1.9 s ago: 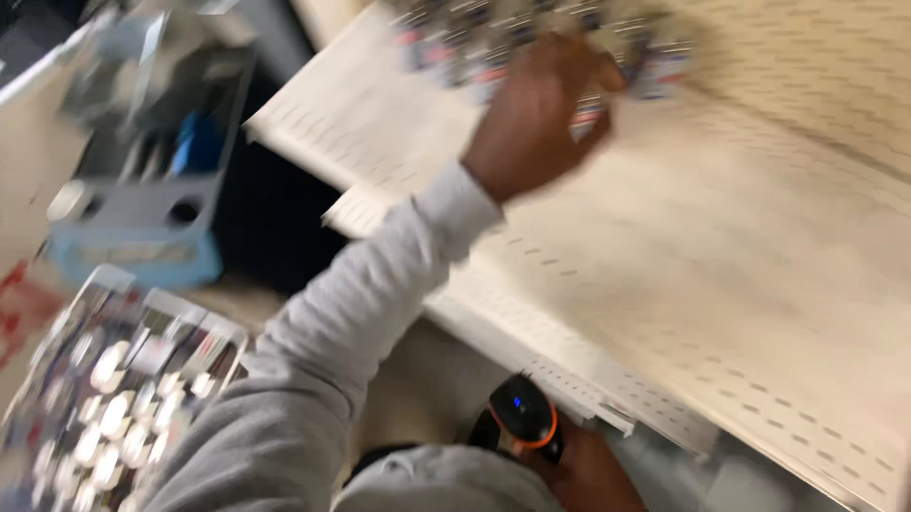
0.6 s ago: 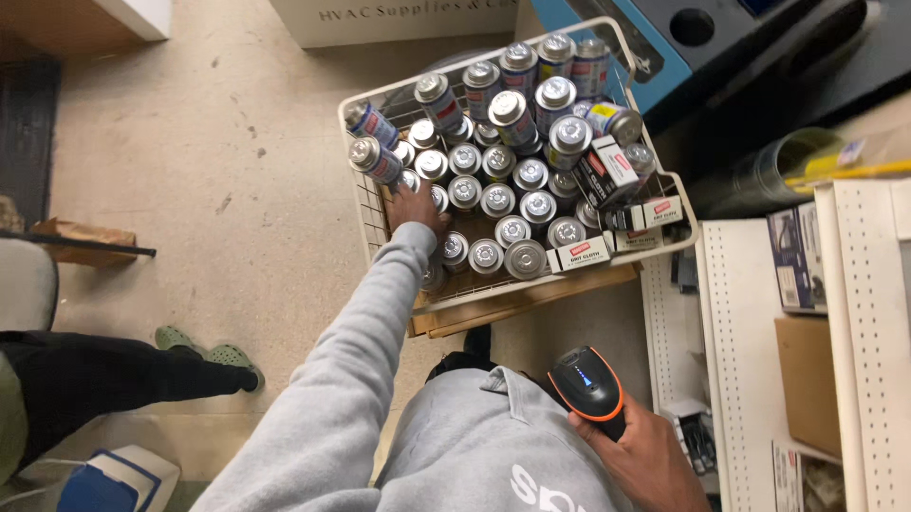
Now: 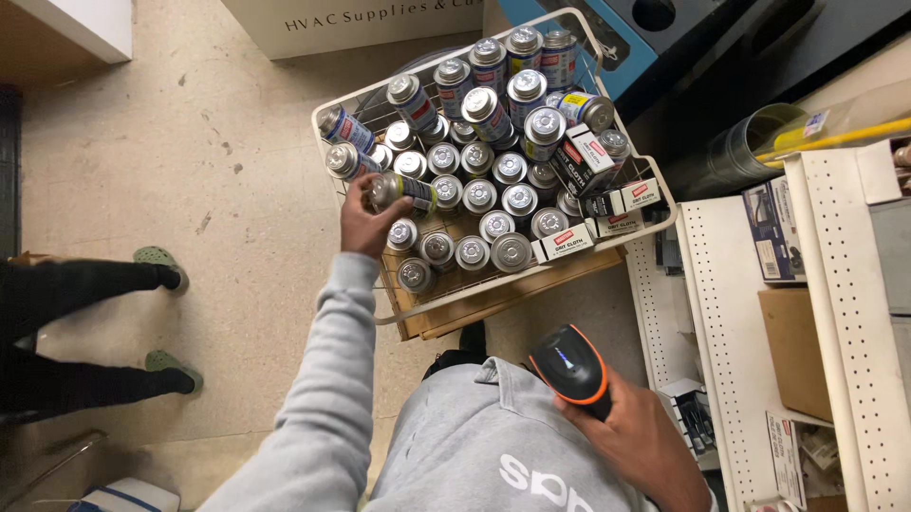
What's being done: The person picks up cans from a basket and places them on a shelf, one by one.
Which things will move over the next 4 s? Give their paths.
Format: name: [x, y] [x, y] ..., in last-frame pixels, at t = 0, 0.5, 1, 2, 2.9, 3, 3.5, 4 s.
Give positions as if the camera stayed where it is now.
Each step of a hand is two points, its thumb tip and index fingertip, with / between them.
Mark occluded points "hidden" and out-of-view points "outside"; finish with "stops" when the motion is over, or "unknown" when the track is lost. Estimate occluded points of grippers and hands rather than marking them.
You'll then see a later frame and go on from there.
black and orange barcode scanner: [571, 368] [510, 352] [504, 350] [586, 370] outside outside outside outside
yellow and black label can: [401, 193] [426, 260] [457, 271] [548, 282] outside outside outside outside
left hand: [415, 202]/[382, 178] [409, 214]/[449, 239] [460, 228]/[476, 256] [549, 243]/[551, 263] outside outside outside outside
right hand: [553, 403]/[575, 374] [508, 397]/[525, 364] [499, 398]/[518, 360] [569, 408]/[596, 388] outside outside outside outside

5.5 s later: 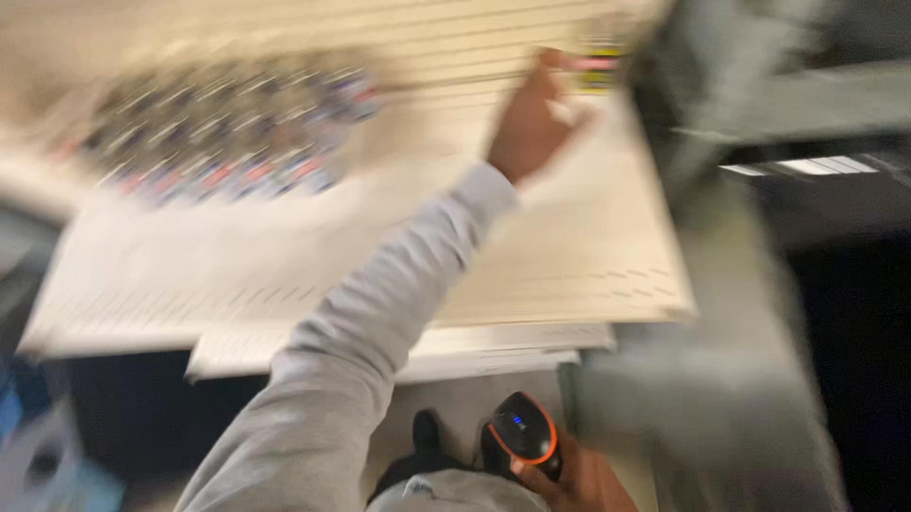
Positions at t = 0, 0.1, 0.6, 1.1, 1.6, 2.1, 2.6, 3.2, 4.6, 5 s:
black and orange barcode scanner: [525, 430] [508, 424] [377, 485] outside outside outside outside outside outside outside
left hand: [564, 136]/[532, 100] [542, 179]/[509, 173] outside outside outside outside outside outside outside outside
right hand: [515, 466]/[524, 425] [504, 461]/[508, 425] outside/[397, 477] outside outside outside outside outside outside outside

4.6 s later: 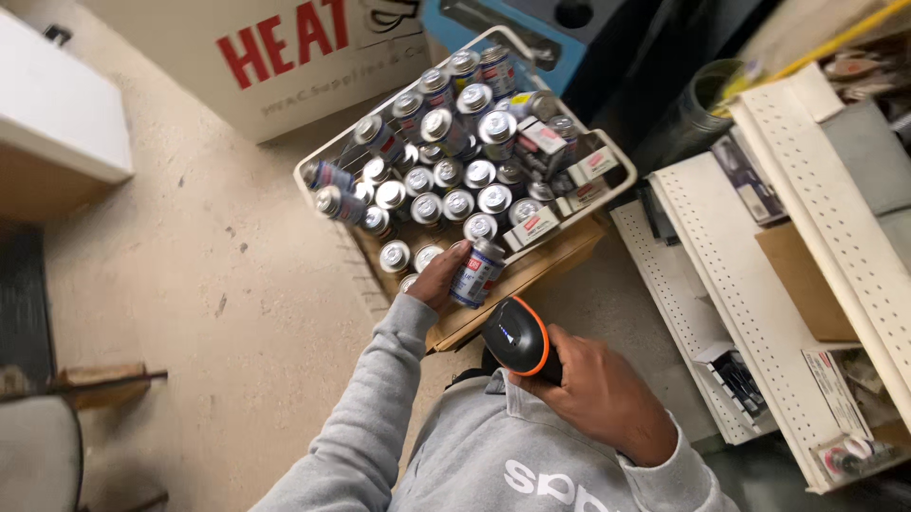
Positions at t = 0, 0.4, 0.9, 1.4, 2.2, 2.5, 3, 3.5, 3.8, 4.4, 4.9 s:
black and orange barcode scanner: [518, 337] [626, 370] [858, 438] outside outside outside [789, 367] [613, 335] [584, 346] [569, 357] [492, 328]
blue and white label can: [478, 273] [566, 255] outside outside outside outside hidden hidden hidden hidden hidden
yellow and black label can: [426, 209] [426, 209] [426, 209] [426, 209] [426, 209] [426, 209] [426, 209] [426, 209] [423, 206] [406, 211] [392, 232]
left hand: [468, 243]/[489, 254] [576, 271]/[581, 228] outside outside outside outside outside [453, 231]/[447, 227] [415, 221]/[427, 186] [415, 232]/[403, 193] [362, 218]/[402, 209]
right hand: [508, 381]/[537, 357] [604, 398]/[627, 379] [836, 456]/[831, 436] [903, 500]/outside [898, 490]/outside outside [779, 400]/[794, 366] [611, 371]/[617, 336] [573, 380]/[588, 331] [551, 391]/[572, 365] [490, 372]/[510, 340]

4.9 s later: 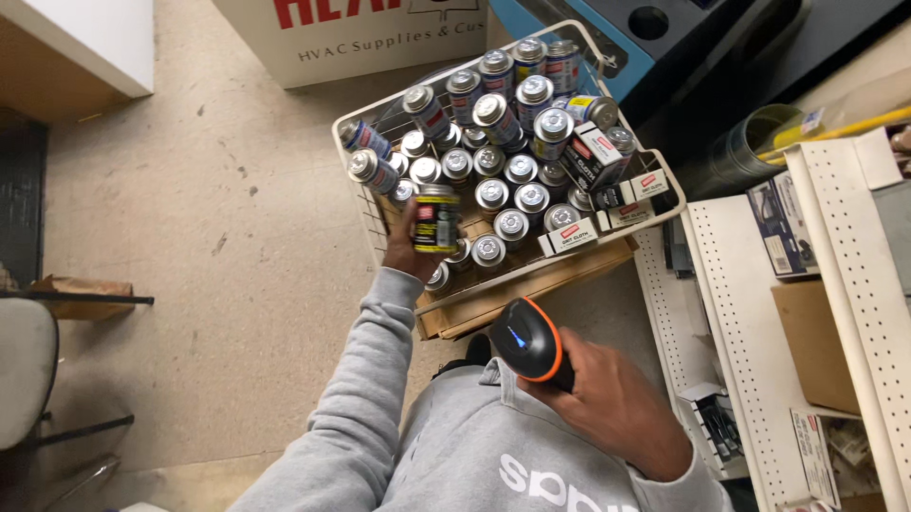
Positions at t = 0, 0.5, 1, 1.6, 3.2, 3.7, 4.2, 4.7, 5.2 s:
black and orange barcode scanner: [528, 341] [510, 336] [518, 335] [593, 367] hidden hidden hidden outside [659, 388]
yellow and black label can: [436, 219] [458, 255] [471, 256] [545, 270] outside outside outside hidden hidden
left hand: [409, 198]/[450, 197] [449, 229]/[474, 232] [463, 232]/[489, 237] [550, 272]/[561, 242] outside outside outside outside [565, 312]/[558, 301]
right hand: [520, 387]/[543, 357] [501, 380]/[527, 352] [508, 379]/[535, 355] [575, 400]/[602, 386] unknown

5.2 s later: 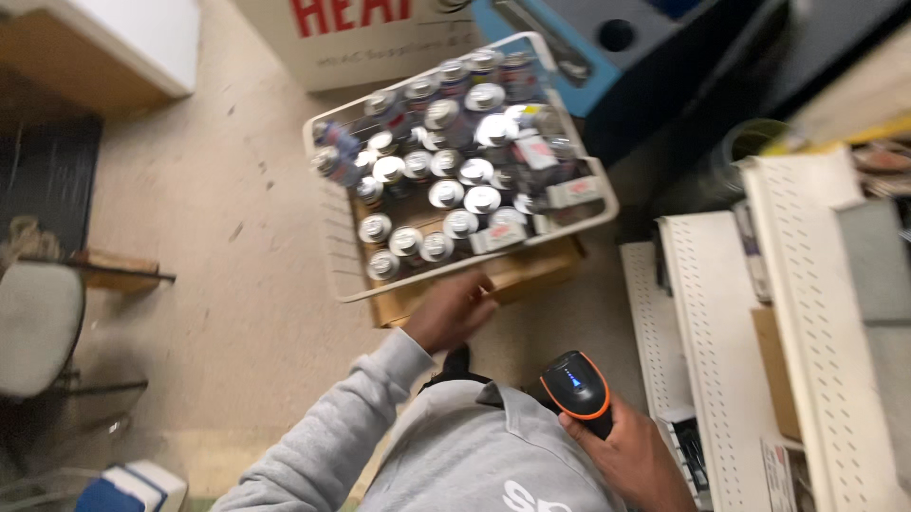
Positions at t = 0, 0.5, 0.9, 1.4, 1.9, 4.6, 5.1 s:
black and orange barcode scanner: [576, 387] [497, 372] [476, 382] [432, 347] [399, 334] hidden hidden
grey label can: [407, 245] [411, 242] [408, 232] [372, 238] [387, 258] outside outside
left hand: [496, 306]/[493, 296] [408, 242]/[408, 229] [423, 250]/[407, 218] [372, 218]/[398, 226] [396, 231]/[412, 247] outside outside
right hand: [560, 418]/[583, 410] [473, 399]/[502, 383] [450, 406]/[481, 394] [409, 383]/[438, 359] [380, 369]/[415, 350] unknown

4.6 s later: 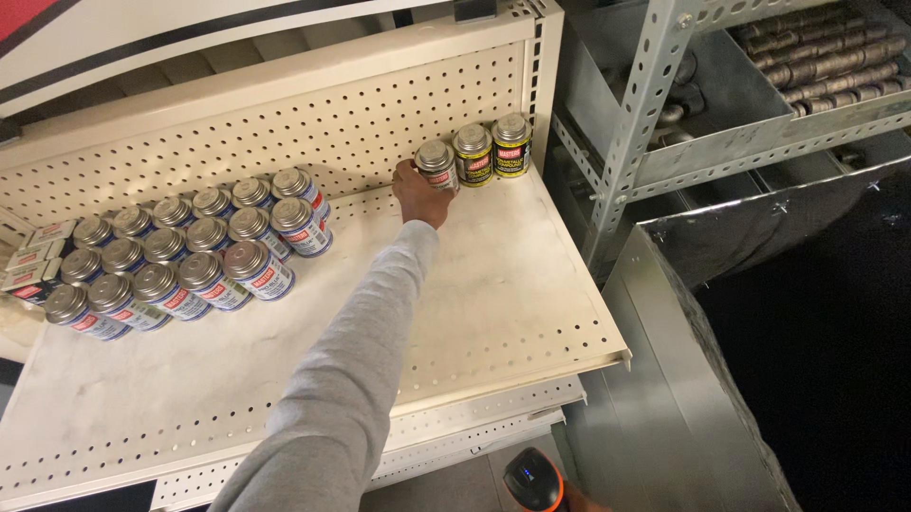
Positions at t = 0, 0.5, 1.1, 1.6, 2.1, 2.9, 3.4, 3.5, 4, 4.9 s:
left hand: [450, 193]/[413, 162] [448, 219]/[403, 179] outside outside outside outside outside outside outside outside

